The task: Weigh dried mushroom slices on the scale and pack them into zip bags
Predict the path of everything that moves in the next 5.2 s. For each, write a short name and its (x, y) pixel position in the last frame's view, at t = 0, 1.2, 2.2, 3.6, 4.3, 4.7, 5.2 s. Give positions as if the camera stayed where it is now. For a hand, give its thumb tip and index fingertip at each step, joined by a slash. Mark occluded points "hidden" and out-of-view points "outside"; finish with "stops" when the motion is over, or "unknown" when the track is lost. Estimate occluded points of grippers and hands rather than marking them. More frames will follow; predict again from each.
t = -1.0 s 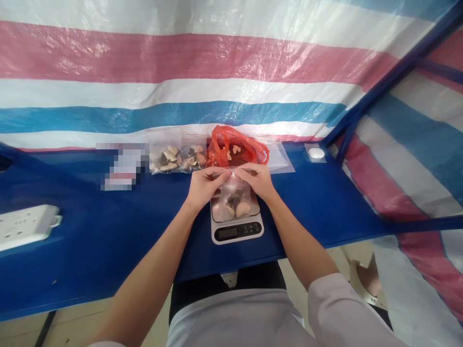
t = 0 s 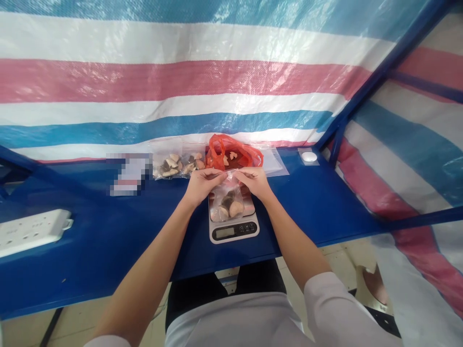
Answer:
clear zip bag filled with mushroom slices: (231, 198) (232, 196) (232, 195) (184, 152) (184, 152) (185, 152) (191, 159)
left hand: (228, 177)/(226, 176) (224, 176)/(222, 176) (220, 173)/(220, 176) (164, 160)/(169, 156) (172, 173)/(179, 160) (171, 173)/(179, 160) (179, 172)/(182, 161)
right hand: (233, 173)/(233, 180) (230, 174)/(228, 175) (236, 170)/(235, 174) (189, 142)/(186, 143) (179, 164)/(178, 156) (176, 165)/(177, 156) (196, 166)/(191, 159)

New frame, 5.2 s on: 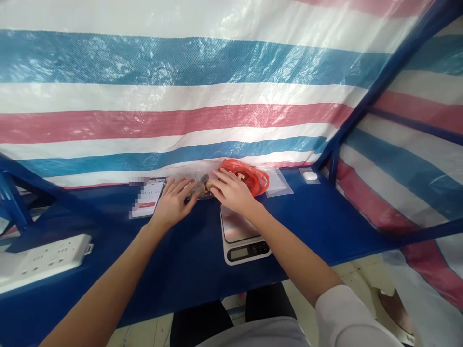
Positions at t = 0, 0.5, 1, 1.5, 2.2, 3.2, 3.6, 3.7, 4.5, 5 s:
clear zip bag: (278, 182) (278, 182) (278, 182) (278, 182) (277, 179) (278, 184) (269, 191) (268, 191) (236, 202) (226, 214)
left hand: (197, 194)/(199, 184) (214, 210)/(215, 200) (216, 212)/(214, 198) (216, 212)/(215, 199) (215, 212)/(214, 198) (235, 196)/(236, 195) (248, 190)/(250, 199) (246, 190)/(248, 196) (227, 205)/(227, 181) (219, 198)/(222, 188)
right hand: (212, 188)/(207, 182) (275, 196)/(268, 190) (267, 195)/(263, 188) (268, 196)/(264, 189) (269, 190)/(265, 189) (283, 172)/(279, 173) (276, 178)/(272, 180) (275, 179)/(272, 181) (246, 176)/(242, 179) (230, 194)/(228, 192)

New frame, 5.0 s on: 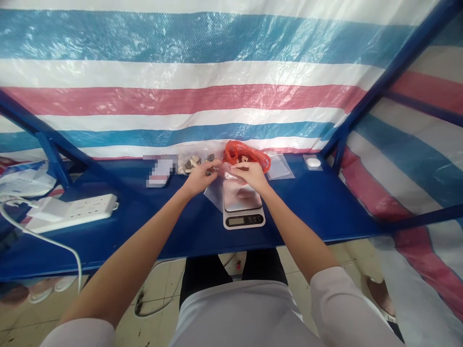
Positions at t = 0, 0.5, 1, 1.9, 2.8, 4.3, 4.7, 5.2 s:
clear zip bag: (226, 187) (228, 187) (231, 187) (234, 185) (238, 179) (225, 166) stops
left hand: (220, 172)/(224, 165) (230, 160)/(228, 174) (231, 168)/(229, 174) (239, 183)/(232, 161) (238, 185)/(235, 159) (235, 169)/(227, 155) stops
right hand: (230, 170)/(229, 168) (232, 172)/(230, 172) (232, 172)/(231, 173) (237, 171)/(236, 174) (242, 165)/(239, 164) (246, 158)/(242, 159) (243, 158)/(240, 161) (242, 159)/(242, 163)

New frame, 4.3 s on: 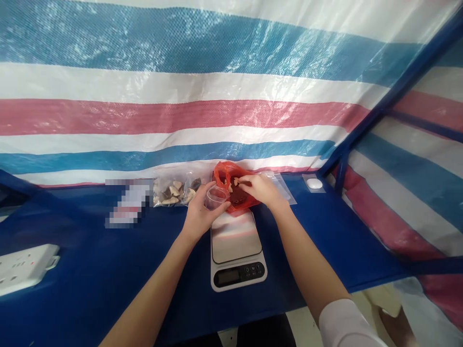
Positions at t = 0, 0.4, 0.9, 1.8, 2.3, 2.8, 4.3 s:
small bunch of dried mushroom slices: (236, 183) (236, 185) (236, 186) (237, 190) (237, 189) (237, 188) (214, 200)
right hand: (241, 184)/(236, 185) (237, 183)/(234, 185) (236, 184)/(236, 187) (236, 189)/(237, 188) (238, 188)/(233, 187) (237, 186)/(233, 188) (217, 202)/(212, 209)

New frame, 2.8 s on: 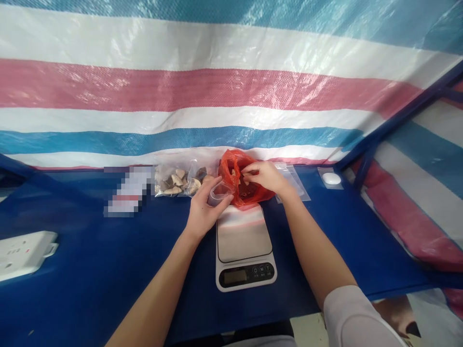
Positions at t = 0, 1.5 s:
small bunch of dried mushroom slices: (246, 179) (220, 192)
left hand: (231, 195)/(223, 178) (236, 204)/(224, 176)
right hand: (246, 177)/(241, 179) (224, 195)/(218, 203)

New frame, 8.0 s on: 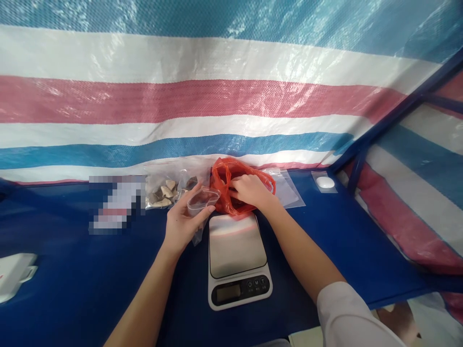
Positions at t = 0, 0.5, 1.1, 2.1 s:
clear zip bag: (202, 206) (205, 209) (209, 212) (218, 214)
pale dried mushroom slice: hidden (239, 185) (209, 206) hidden
right hand: (229, 190)/(229, 190) (236, 181)/(234, 189) (208, 205)/(206, 212) (242, 202)/(237, 200)

